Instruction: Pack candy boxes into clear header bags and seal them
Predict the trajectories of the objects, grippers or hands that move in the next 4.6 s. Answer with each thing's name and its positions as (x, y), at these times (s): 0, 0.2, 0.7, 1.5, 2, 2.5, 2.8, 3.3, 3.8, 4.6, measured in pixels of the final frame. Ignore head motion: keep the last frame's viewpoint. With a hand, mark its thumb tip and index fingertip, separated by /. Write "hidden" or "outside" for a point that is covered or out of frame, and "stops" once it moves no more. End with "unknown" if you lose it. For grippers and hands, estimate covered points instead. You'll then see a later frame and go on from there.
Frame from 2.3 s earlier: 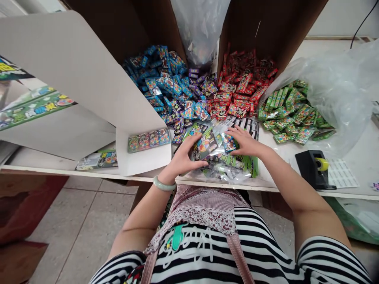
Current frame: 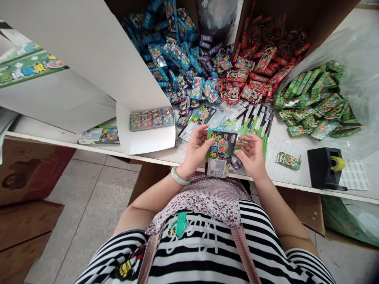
clear header bag with black-green card: (220, 154) (222, 160) (222, 159) (217, 161) (218, 163) (218, 163) (225, 161) (225, 159) (225, 160) (212, 161)
left hand: (215, 140)/(210, 127) (220, 146)/(217, 130) (217, 145)/(217, 138) (220, 141)/(217, 142) (217, 151)/(216, 148) (217, 150)/(217, 143) (218, 147)/(218, 144) (217, 141)/(215, 139) (218, 142)/(216, 139) (220, 145)/(215, 143)
right hand: (236, 148)/(246, 134) (237, 144)/(238, 137) (237, 144)/(236, 141) (226, 141)/(230, 144) (231, 147)/(230, 147) (230, 150)/(230, 150) (232, 147)/(229, 146) (303, 147)/(300, 143) (304, 152)/(303, 153) (221, 139)/(223, 142)

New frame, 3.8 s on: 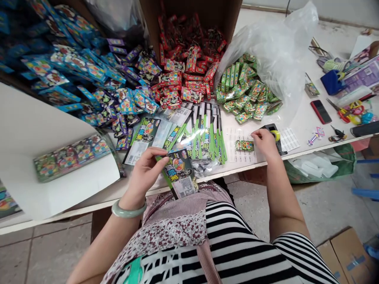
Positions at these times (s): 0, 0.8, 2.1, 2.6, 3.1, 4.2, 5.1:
clear header bag with black-green card: (180, 174) (165, 182) (60, 158) stops
clear header bag with black-green card: (142, 140) (142, 140) (142, 140) (142, 140) (150, 148) (161, 150) (172, 160)
left hand: (167, 157)/(165, 154) (168, 160)/(165, 158) (102, 161)/(92, 145) (147, 179)/(148, 164) (142, 179)/(150, 180) outside/(25, 108) (150, 159)/(159, 154)
right hand: (252, 135)/(252, 136) (169, 153)/(173, 155) (163, 153)/(163, 154) (167, 157)/(162, 151) (155, 146)/(152, 144) (133, 146)/(138, 139) (171, 155)/(176, 152)

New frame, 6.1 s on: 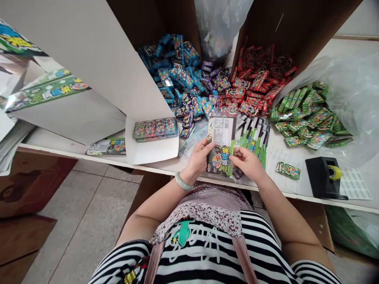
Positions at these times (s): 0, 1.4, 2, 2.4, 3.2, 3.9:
clear header bag with black-green card: (221, 144) (214, 173) (212, 174) (211, 176) (223, 173) (226, 171)
left hand: (216, 142)/(219, 138) (216, 156)/(214, 155) (218, 152)/(212, 154) (212, 155)/(213, 158) (216, 157)/(215, 152) (219, 149)/(216, 148)
right hand: (228, 156)/(231, 155) (231, 159)/(232, 159) (226, 155)/(228, 156) (226, 162)/(227, 161) (230, 158)/(228, 159) (291, 154)/(289, 153)

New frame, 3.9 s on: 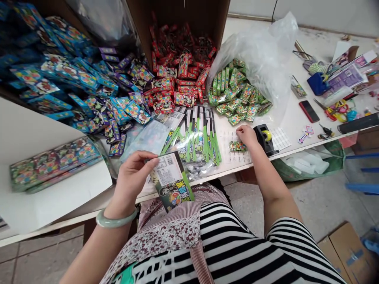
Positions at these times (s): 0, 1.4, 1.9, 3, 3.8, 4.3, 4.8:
clear header bag with black-green card: (172, 181) (166, 189) (141, 156) (171, 153) (167, 152) (168, 155) (169, 158)
green candy box: hidden hidden (235, 119) (202, 127) (193, 144) (193, 148) (187, 153)
left hand: (160, 158)/(156, 158) (164, 169)/(158, 161) (111, 157)/(99, 149) (167, 167)/(166, 139) (167, 170)/(159, 137) (170, 172)/(160, 139) (169, 176)/(161, 142)
right hand: (238, 132)/(236, 132) (158, 167)/(157, 163) (237, 118)/(241, 113) (207, 134)/(211, 131) (198, 153)/(183, 136) (198, 160)/(182, 144) (192, 164)/(176, 141)

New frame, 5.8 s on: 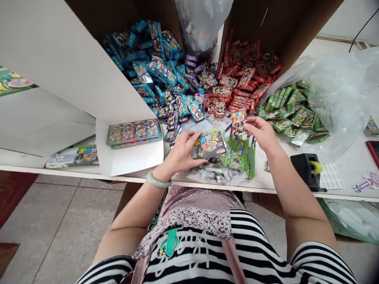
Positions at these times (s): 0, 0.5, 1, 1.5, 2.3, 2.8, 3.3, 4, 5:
clear header bag with black-green card: (207, 144) (203, 146) (208, 150) (213, 155) (211, 152) (198, 151) (193, 147) (196, 144) (211, 155)
red candy box: (239, 121) (240, 136) (244, 143) (237, 155) hidden hidden hidden hidden hidden
purple candy box: hidden hidden hidden hidden hidden hidden (229, 126) (246, 133) (237, 154)
left hand: (206, 160)/(202, 130) (203, 164)/(198, 133) (205, 167)/(203, 135) (208, 172)/(212, 141) (210, 171)/(208, 139) (200, 173)/(191, 136) (195, 168)/(185, 133) (199, 165)/(189, 132) (208, 173)/(210, 141)
right hand: (244, 123)/(245, 121) (241, 138)/(244, 125) (237, 154)/(234, 132) (234, 167)/(228, 153) (237, 134)/(234, 130) (201, 102)/(203, 94) (233, 121)/(233, 117) (240, 136)/(243, 125) (239, 165)/(228, 148)

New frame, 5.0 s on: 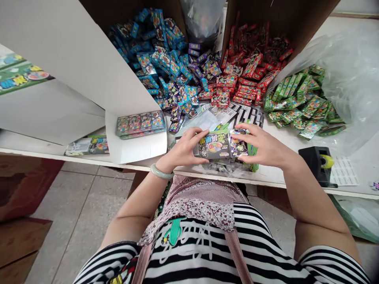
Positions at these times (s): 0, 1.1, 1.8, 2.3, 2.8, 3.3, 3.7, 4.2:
clear header bag with black-green card: (212, 145) (217, 146) (202, 155) (194, 146) (204, 141) (210, 149) (211, 150) (213, 150)
blue candy box: hidden hidden (187, 101) (223, 120) (234, 132) (235, 144) (239, 148) (236, 147)
left hand: (209, 162)/(211, 130) (212, 165)/(212, 132) (199, 179)/(198, 139) (195, 167)/(190, 132) (203, 159)/(200, 127) (206, 165)/(208, 133) (207, 168)/(209, 134) (209, 170)/(212, 137)
right hand: (240, 155)/(229, 138) (230, 156)/(223, 129) (192, 113)/(183, 96) (224, 111)/(225, 109) (234, 140)/(234, 123) (239, 154)/(226, 137) (245, 159)/(229, 143) (236, 159)/(224, 142)

